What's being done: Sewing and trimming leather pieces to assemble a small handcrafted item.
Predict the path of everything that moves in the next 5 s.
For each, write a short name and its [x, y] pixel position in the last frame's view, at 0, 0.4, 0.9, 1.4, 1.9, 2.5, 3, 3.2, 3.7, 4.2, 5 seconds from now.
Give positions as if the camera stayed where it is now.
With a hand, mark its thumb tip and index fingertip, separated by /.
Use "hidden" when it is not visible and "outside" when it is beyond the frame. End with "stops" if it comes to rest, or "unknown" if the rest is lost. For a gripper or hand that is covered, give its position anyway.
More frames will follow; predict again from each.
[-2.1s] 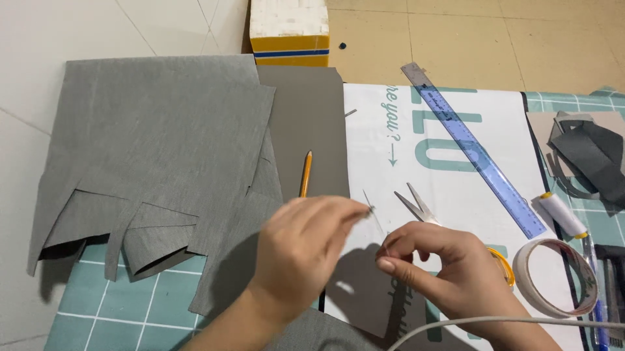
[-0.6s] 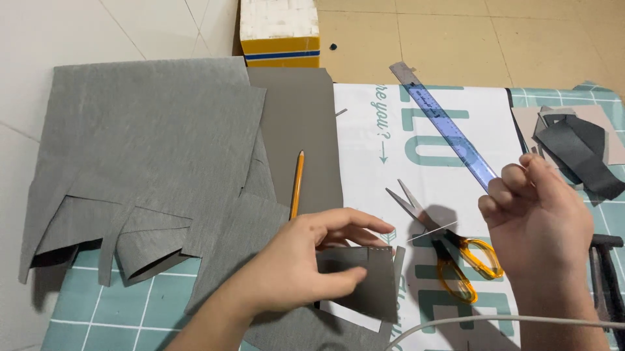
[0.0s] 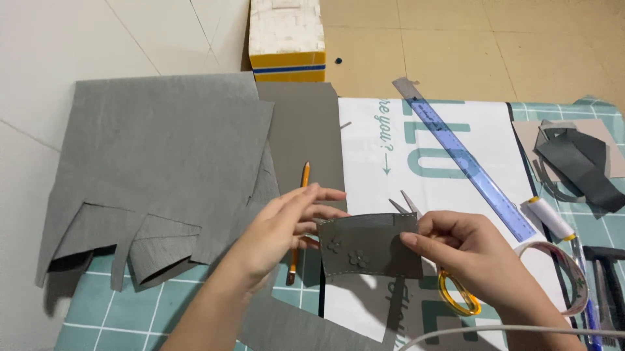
stitched gray leather card holder with flowers: [369, 246] [363, 245] [365, 213] [349, 241] stops
orange-handled scissors: [430, 244] [430, 244] [430, 244] [430, 244] [430, 244] [443, 250] [468, 256] [474, 314] [386, 315] [390, 302] [434, 236]
sewing needle with white thread: hidden hidden hidden hidden hidden hidden [299, 183] [294, 181] [294, 181] [283, 182] [288, 204]
left hand: [317, 190]/[343, 199] [337, 216]/[335, 187] [318, 204]/[333, 193] [402, 280]/[410, 290] [405, 281]/[403, 285] [364, 233]/[377, 256] [316, 196]/[341, 216] [313, 195]/[337, 215] [313, 195]/[341, 214] [298, 192]/[331, 209] [306, 236]/[311, 217]
right hand: [408, 238]/[417, 254] [401, 243]/[406, 255] [409, 248]/[399, 215] [398, 260]/[372, 236] [389, 248]/[360, 238] [432, 271]/[439, 247] [483, 318]/[510, 296] [495, 349]/[479, 343] [411, 310]/outside [408, 300]/[396, 350] [377, 290]/[377, 269]

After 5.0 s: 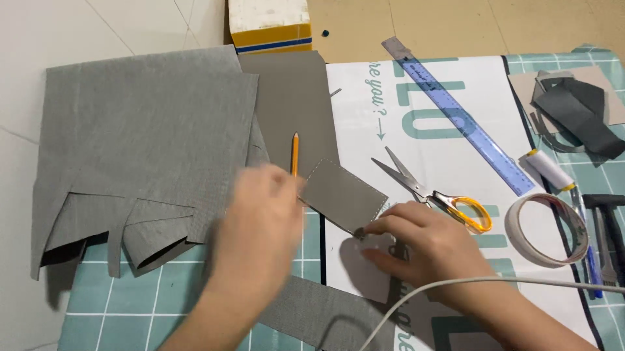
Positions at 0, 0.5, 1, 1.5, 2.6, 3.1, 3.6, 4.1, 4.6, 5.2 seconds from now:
sewing needle with white thread: [271, 172] [274, 185] stops
left hand: [296, 207]/[299, 188] [354, 248]/[360, 236] [353, 246]/[349, 244] [353, 244]/[349, 243] [359, 243]/[358, 236] [354, 242]/[358, 223] [349, 235]/[356, 235] [353, 240]/[358, 228] [348, 238]/[350, 233] [352, 238]/[356, 234]
right hand: [371, 254]/[370, 234] [372, 249]/[364, 241] [368, 247]/[369, 242] [370, 249]/[368, 243] [371, 240]/[371, 239] [368, 246]/[369, 241] [371, 241]/[370, 238] [366, 246]/[363, 237] [366, 247]/[362, 238] [365, 249]/[370, 249]

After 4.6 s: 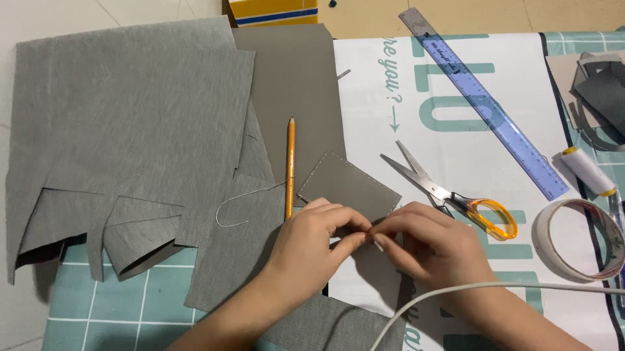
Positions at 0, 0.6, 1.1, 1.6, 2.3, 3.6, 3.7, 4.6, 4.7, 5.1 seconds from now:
left hand: [362, 238]/[364, 232] [367, 239]/[371, 235] [371, 241]/[372, 239] [365, 241]/[367, 242] [368, 243]/[371, 249] [359, 247]/[357, 246] [357, 247]/[354, 246] [377, 256]/[378, 250] [374, 251]/[371, 248] [368, 236]/[369, 222]
right hand: [381, 248]/[377, 238] [380, 250]/[386, 251] [385, 253]/[385, 246] [381, 256]/[384, 251] [387, 253]/[389, 241] [392, 254]/[399, 246] [397, 253]/[401, 242] [391, 245]/[391, 242] [392, 242]/[393, 233] [388, 256]/[382, 232]

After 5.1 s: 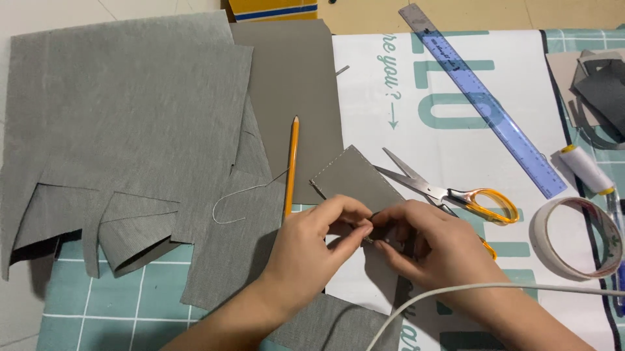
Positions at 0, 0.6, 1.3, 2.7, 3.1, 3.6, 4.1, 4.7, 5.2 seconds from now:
stitched gray leather card holder with flowers: [357, 183] [364, 194] [364, 193] [367, 188] [369, 191] [374, 201] stops
orange-handled scissors: [442, 197] [464, 218] [436, 298] [425, 285] [425, 284] [471, 232] [444, 218] stops
sewing needle with white thread: [280, 175] [280, 175] [280, 175] [280, 175] [280, 175] [280, 175] [280, 175] [297, 170] [308, 167]
left hand: [365, 232]/[367, 218] [363, 229]/[367, 210] [362, 225]/[365, 209] [365, 232]/[367, 221] [368, 235]/[372, 222] [379, 230]/[374, 212] [388, 236]/[387, 232] [296, 173]/[297, 160] [318, 178]/[314, 173]
right hand: [385, 252]/[380, 228] [498, 277]/[516, 258] [476, 337]/[464, 300] [465, 270]/[471, 331] [473, 262]/[443, 300] [457, 273]/[489, 270] [409, 237]/[400, 239] [613, 166]/[607, 177] [459, 193]/[458, 190]

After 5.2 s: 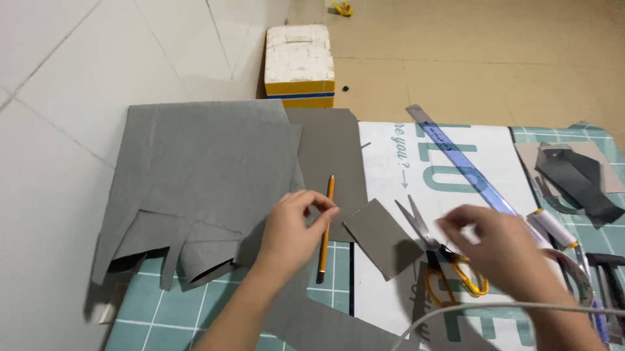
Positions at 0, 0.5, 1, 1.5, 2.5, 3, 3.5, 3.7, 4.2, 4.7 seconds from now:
stitched gray leather card holder with flowers: [382, 239] [382, 239] [382, 239] [382, 239] [362, 219] [364, 236] [364, 242] [375, 252] [373, 235] [369, 235]
sewing needle with white thread: [330, 205] [363, 219] [580, 172] [559, 173] [507, 174] stops
left hand: [333, 215]/[329, 211] [355, 221]/[357, 220] [338, 217]/[352, 214] [325, 215]/[328, 211] [342, 226]/[345, 243] [348, 230]/[351, 234] [359, 246]/[367, 235] [372, 253]/[376, 238] [350, 225]/[364, 246] [340, 216]/[358, 223]
right hand: [445, 232]/[443, 230] [366, 243]/[363, 240] [592, 178]/[590, 171] [498, 190]/[520, 185] [353, 269]/[366, 259] [389, 237]/[393, 215] [382, 258]/[384, 250] [370, 273]/[389, 268] [388, 249]/[375, 223] [373, 293]/[385, 266]

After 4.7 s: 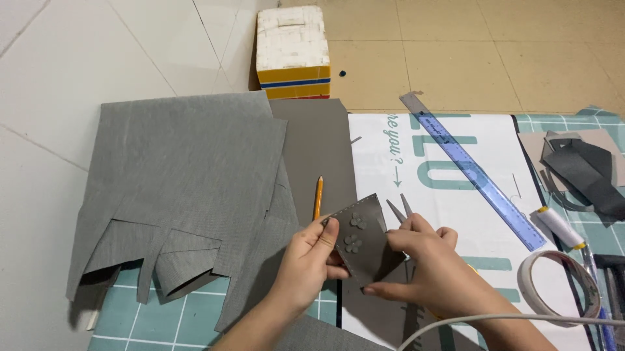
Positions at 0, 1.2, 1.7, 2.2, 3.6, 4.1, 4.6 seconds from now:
stitched gray leather card holder with flowers: [363, 242] [364, 263] [366, 239] [361, 224] [352, 214] [352, 214] [356, 217]
black leather strip: [586, 179] [586, 179] [586, 179] [586, 179] [560, 192] [574, 195] [569, 201]
left hand: [333, 222]/[354, 228] [362, 269]/[373, 234] [356, 251]/[343, 248] [338, 223]/[340, 217] [325, 233]/[329, 219] [323, 230]/[328, 218] [333, 239]/[333, 215]
right hand: [368, 301]/[382, 272] [375, 289]/[365, 269] [380, 260]/[385, 193] [389, 219]/[383, 219] [530, 174]/[558, 159] [564, 170]/[569, 161] [558, 154]/[560, 147]

